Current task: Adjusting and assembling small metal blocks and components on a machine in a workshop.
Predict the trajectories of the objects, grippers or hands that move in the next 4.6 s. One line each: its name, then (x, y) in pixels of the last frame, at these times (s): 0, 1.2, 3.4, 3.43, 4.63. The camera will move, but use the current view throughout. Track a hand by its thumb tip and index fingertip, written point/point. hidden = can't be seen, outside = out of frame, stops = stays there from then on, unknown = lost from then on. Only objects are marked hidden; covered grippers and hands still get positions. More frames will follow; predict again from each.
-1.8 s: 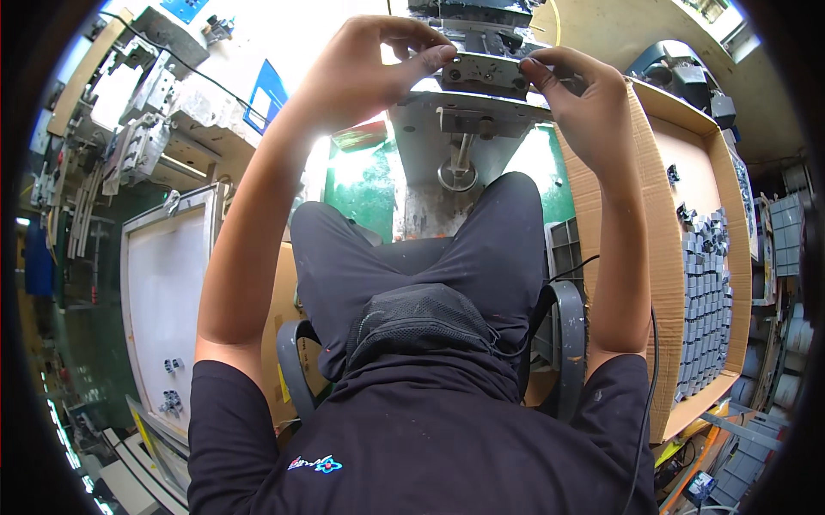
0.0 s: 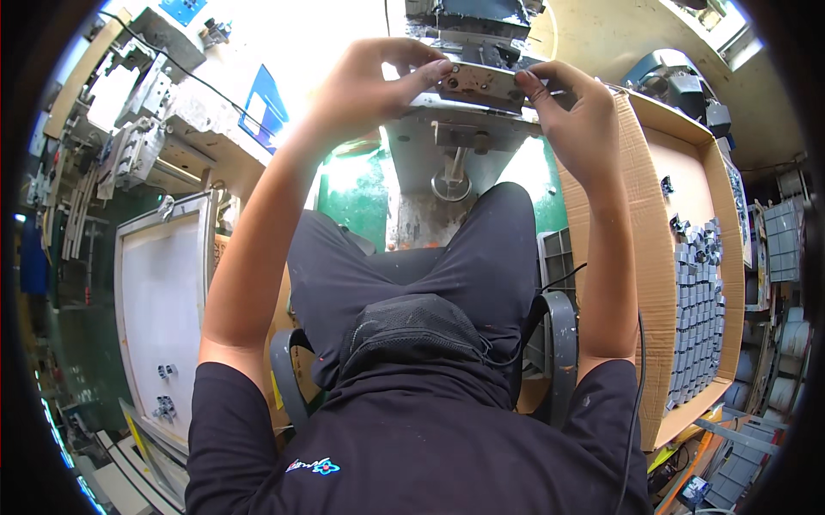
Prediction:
rectangular metal block with bolt holes: (482, 84) (364, 251) (338, 261) (338, 262) (311, 259)
long metal hex key: hidden hidden (430, 321) (426, 320) (374, 303)
left hand: (447, 74)/(435, 65) (361, 264)/(363, 234) (308, 278)/(336, 260) (308, 279)/(336, 260) (282, 275)/(309, 255)
right hand: (521, 78)/(528, 79) (423, 245)/(420, 239) (477, 424)/(515, 394) (470, 419)/(508, 391) (411, 378)/(426, 356)

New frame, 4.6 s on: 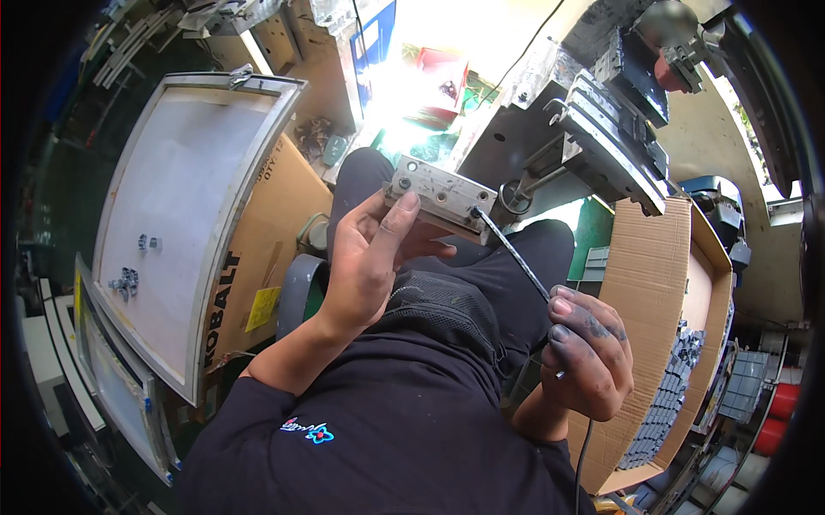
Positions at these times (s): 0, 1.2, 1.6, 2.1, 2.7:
rectangular metal block with bolt holes: (442, 198) (428, 183) (440, 204) (453, 216) (459, 222)
long metal hex key: (526, 268) (483, 245) (507, 289) (504, 316) (476, 297)
left hand: (407, 197)/(435, 193) (422, 191)/(426, 170) (427, 192)/(442, 192) (441, 207)/(464, 191) (453, 227)/(457, 197)
right hand: (532, 346)/(558, 330) (483, 298)/(507, 283) (498, 370)/(524, 340) (498, 410)/(527, 383) (466, 384)/(486, 374)

